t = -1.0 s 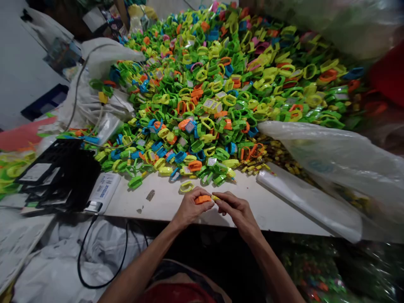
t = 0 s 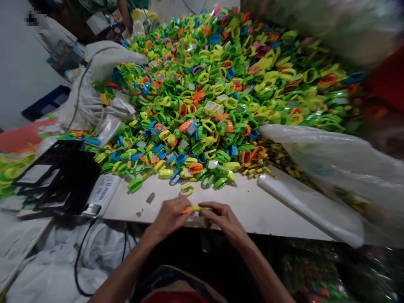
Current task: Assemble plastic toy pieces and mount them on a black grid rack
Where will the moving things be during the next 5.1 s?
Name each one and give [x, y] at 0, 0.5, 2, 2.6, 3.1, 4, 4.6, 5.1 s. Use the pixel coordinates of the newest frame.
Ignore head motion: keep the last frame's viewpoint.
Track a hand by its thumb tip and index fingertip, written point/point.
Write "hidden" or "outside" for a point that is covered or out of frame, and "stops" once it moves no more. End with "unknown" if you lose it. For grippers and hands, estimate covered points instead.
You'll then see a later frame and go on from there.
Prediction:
orange plastic toy watch: [187, 210] [139, 190] stops
yellow plastic toy watch: [186, 191] [191, 183] [196, 217] [179, 223] [182, 209] [169, 177] [194, 197] [199, 205]
small yellow toy stick: [198, 209] [150, 196] stops
small yellow toy stick: hidden hidden [208, 211] [192, 218] [189, 209] [221, 181] [205, 194] [208, 202]
left hand: [190, 209]/[191, 211] [188, 188]/[191, 181] [202, 211]/[205, 214] [199, 215]/[193, 221] [193, 210]/[182, 214] [183, 179]/[176, 179] [208, 196]/[202, 191] [209, 204]/[209, 195]
right hand: [202, 210]/[197, 206] [257, 170]/[251, 170] [212, 207]/[207, 206] [200, 214]/[194, 215] [192, 208]/[184, 210] [222, 177]/[223, 179] [209, 190]/[205, 197] [211, 194]/[213, 207]

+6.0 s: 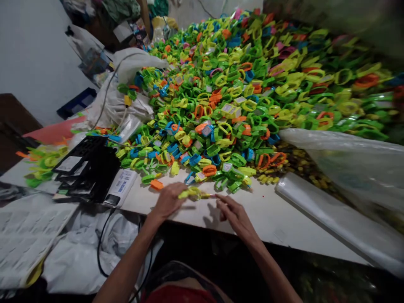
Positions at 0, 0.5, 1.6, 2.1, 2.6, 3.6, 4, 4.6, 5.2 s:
yellow plastic toy watch: [187, 194] [178, 176] [178, 176] [178, 176] [178, 176] hidden hidden hidden hidden
yellow plastic toy watch: hidden hidden [222, 201] [227, 207] [223, 210] hidden hidden hidden hidden
blue plastic toy watch: [190, 178] [190, 178] [190, 178] [190, 178] [190, 178] [208, 188] [216, 193] [235, 200] [239, 216]
small yellow toy stick: [205, 195] [186, 190] stops
small yellow toy stick: hidden hidden [237, 197] [240, 205] [239, 205] hidden hidden hidden hidden
small yellow toy stick: hidden hidden hidden hidden hidden hidden hidden [256, 203] [248, 208]
left hand: [188, 196]/[191, 191] [188, 191]/[193, 192] [232, 204]/[224, 200] [237, 213]/[229, 206] [236, 211]/[227, 211] unknown
right hand: [218, 201]/[212, 198] [287, 182]/[283, 182] [237, 198]/[238, 196] [237, 200]/[240, 207] [234, 204]/[237, 212] [217, 194]/[213, 189] [234, 207]/[234, 202] [258, 203]/[259, 202] [252, 200]/[252, 198]

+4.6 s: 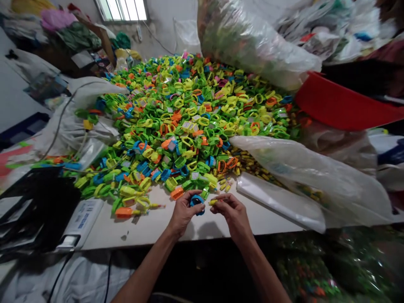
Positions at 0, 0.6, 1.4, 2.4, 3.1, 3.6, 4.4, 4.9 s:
blue plastic toy watch: [197, 204] [201, 217] [192, 219] [130, 204] stops
orange plastic toy watch: [177, 194] [177, 194] [177, 194] [177, 194] [188, 206] [196, 211] [189, 223] [153, 197]
small yellow toy stick: [214, 202] [208, 208] [200, 219] hidden hidden hidden hidden hidden
small yellow toy stick: hidden hidden hidden hidden [223, 189] [204, 205] [192, 221] hidden
left hand: [207, 205]/[201, 194] [208, 220]/[208, 217] [202, 223]/[198, 225] [171, 196]/[171, 193] [194, 195]/[191, 199] [203, 212]/[202, 207] [194, 228]/[191, 225] [148, 182]/[146, 182]
right hand: [214, 201]/[217, 201] [209, 199]/[212, 198] [199, 210]/[206, 211] [232, 188]/[226, 188] [225, 192]/[223, 191] [205, 206]/[202, 207] [190, 221]/[192, 226] [189, 207]/[189, 204]

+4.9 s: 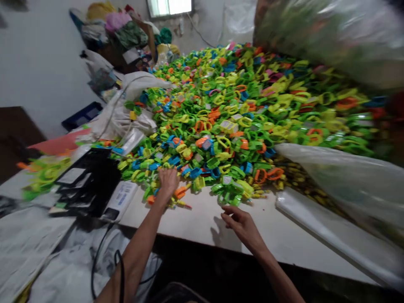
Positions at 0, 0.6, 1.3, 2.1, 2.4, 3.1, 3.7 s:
yellow plastic toy watch: hidden [208, 189] [220, 213] [223, 217] [214, 218] hidden hidden
small yellow toy stick: hidden [259, 193] [234, 208] [234, 214] [226, 220] hidden hidden
left hand: [178, 176]/[176, 176] [211, 187]/[205, 186] [229, 213]/[228, 206] [238, 224]/[234, 213] [229, 229]/[225, 222] [157, 171]/[157, 165] [205, 179]/[205, 187]
right hand: [221, 212]/[219, 208] [260, 197]/[259, 199] [237, 209]/[232, 207] [239, 215]/[232, 214] [228, 219]/[223, 223] [174, 169]/[174, 171] [214, 187]/[220, 194]

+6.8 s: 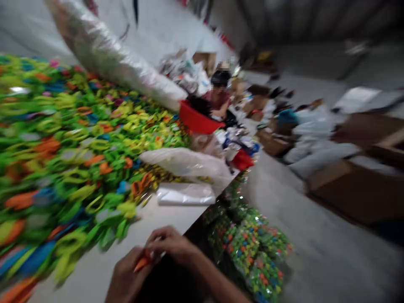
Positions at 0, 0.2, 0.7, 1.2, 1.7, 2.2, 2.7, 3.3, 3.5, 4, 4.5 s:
orange plastic toy watch: [143, 263] [137, 264] [136, 273] [144, 269] [145, 266] [141, 272] [130, 273] [99, 251] [96, 262] [104, 263] [108, 269]
left hand: [155, 259]/[152, 264] [149, 259]/[148, 260] [151, 270]/[148, 268] [157, 264]/[152, 267] [160, 263]/[154, 263] [154, 267]/[152, 266] [141, 269]/[142, 268] [95, 243]/[100, 244] [101, 253]/[101, 248] [119, 255]/[113, 249] [123, 261]/[122, 251]
right hand: [145, 252]/[147, 253] [140, 252]/[143, 256] [139, 266]/[148, 255] [145, 258]/[150, 258] [155, 256]/[157, 249] [146, 265]/[150, 254] [129, 266]/[136, 266] [144, 201]/[143, 203] [144, 206]/[144, 206] [114, 248]/[119, 255] [117, 255]/[117, 255]

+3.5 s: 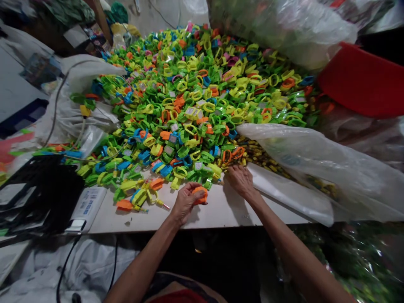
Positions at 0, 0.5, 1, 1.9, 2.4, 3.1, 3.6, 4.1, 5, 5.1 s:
orange plastic toy watch: [200, 195] [203, 199] [204, 204] [199, 204] [200, 210] hidden hidden hidden hidden hidden
yellow plastic toy watch: hidden hidden hidden hidden hidden hidden [188, 187] [193, 188] [199, 198] [199, 199]
small yellow toy stick: hidden [215, 197] [215, 201] [206, 200] [210, 210] hidden hidden hidden hidden hidden
small yellow toy stick: hidden hidden hidden hidden hidden [227, 172] [205, 183] [206, 193] [209, 196] [209, 197]
left hand: [206, 192]/[201, 188] [215, 202]/[208, 194] [216, 208]/[214, 200] [209, 208]/[208, 201] [212, 215]/[206, 214] [185, 179]/[184, 177] [189, 184]/[186, 182] [193, 187]/[192, 182] [211, 201]/[205, 196] [211, 202]/[207, 195]
right hand: [230, 175]/[229, 174] [216, 195]/[214, 201] [216, 201]/[213, 200] [206, 201]/[205, 200] [209, 213]/[208, 213] [226, 173]/[224, 173] [204, 184]/[205, 184] [206, 194]/[204, 192] [211, 195]/[208, 195] [212, 195]/[208, 196]

